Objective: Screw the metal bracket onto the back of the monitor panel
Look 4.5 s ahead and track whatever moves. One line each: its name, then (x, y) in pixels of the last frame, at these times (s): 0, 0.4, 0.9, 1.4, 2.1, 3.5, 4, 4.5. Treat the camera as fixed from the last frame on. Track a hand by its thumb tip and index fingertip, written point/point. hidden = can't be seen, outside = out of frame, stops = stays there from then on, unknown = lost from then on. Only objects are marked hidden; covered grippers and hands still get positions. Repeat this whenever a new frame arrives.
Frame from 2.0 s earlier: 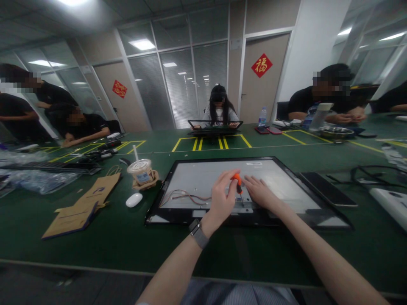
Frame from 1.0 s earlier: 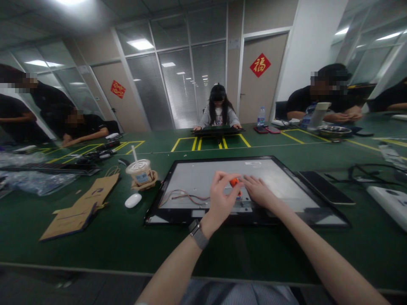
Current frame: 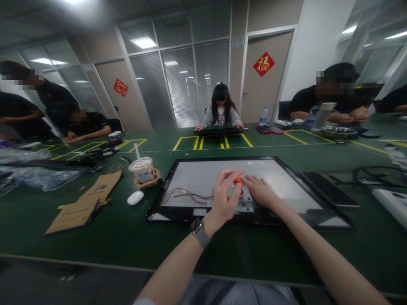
left hand: (239, 183)/(244, 173) (239, 182)/(243, 172) (240, 184)/(244, 173) (239, 184)/(243, 171) (242, 185)/(244, 173) (247, 187)/(245, 174) (249, 189)/(247, 177) (243, 182)/(243, 174)

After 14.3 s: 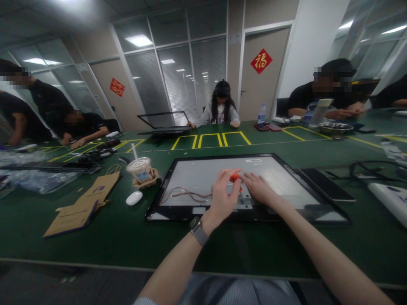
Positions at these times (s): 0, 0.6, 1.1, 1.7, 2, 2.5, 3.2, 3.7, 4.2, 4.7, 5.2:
left hand: (238, 181)/(242, 172) (232, 177)/(239, 169) (230, 176)/(237, 166) (240, 179)/(241, 173) (236, 180)/(242, 170) (237, 179)/(243, 173) (239, 178)/(242, 171) (240, 180)/(241, 175) (231, 175)/(239, 167) (233, 177)/(241, 167) (235, 177)/(241, 170)

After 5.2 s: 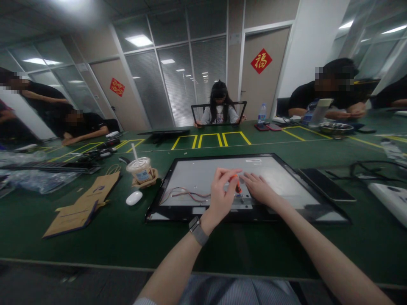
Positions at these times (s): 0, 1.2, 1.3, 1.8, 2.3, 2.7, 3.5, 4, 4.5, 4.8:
orange-handled screwdriver: (237, 186) (236, 185) (237, 185) (236, 184) (236, 185) (237, 187) (237, 185) (236, 183) (231, 179) (221, 177)
left hand: (235, 177)/(240, 170) (231, 176)/(237, 166) (237, 178)/(241, 171) (231, 176)/(237, 165) (234, 177)/(237, 170) (239, 180)/(242, 175) (236, 181)/(239, 167) (235, 179)/(238, 167) (231, 174)/(228, 160) (229, 172)/(224, 164)

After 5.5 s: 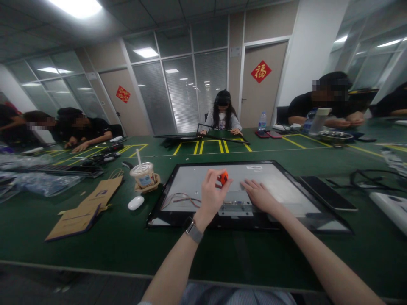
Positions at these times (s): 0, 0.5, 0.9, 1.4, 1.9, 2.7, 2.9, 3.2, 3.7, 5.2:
left hand: (230, 180)/(226, 172) (223, 175)/(223, 174) (225, 175)/(226, 178) (226, 175)/(227, 178) (218, 173)/(226, 171) (222, 175)/(226, 170) (223, 176)/(227, 175) (220, 175)/(224, 169) (215, 174)/(225, 174) (222, 174)/(222, 167)

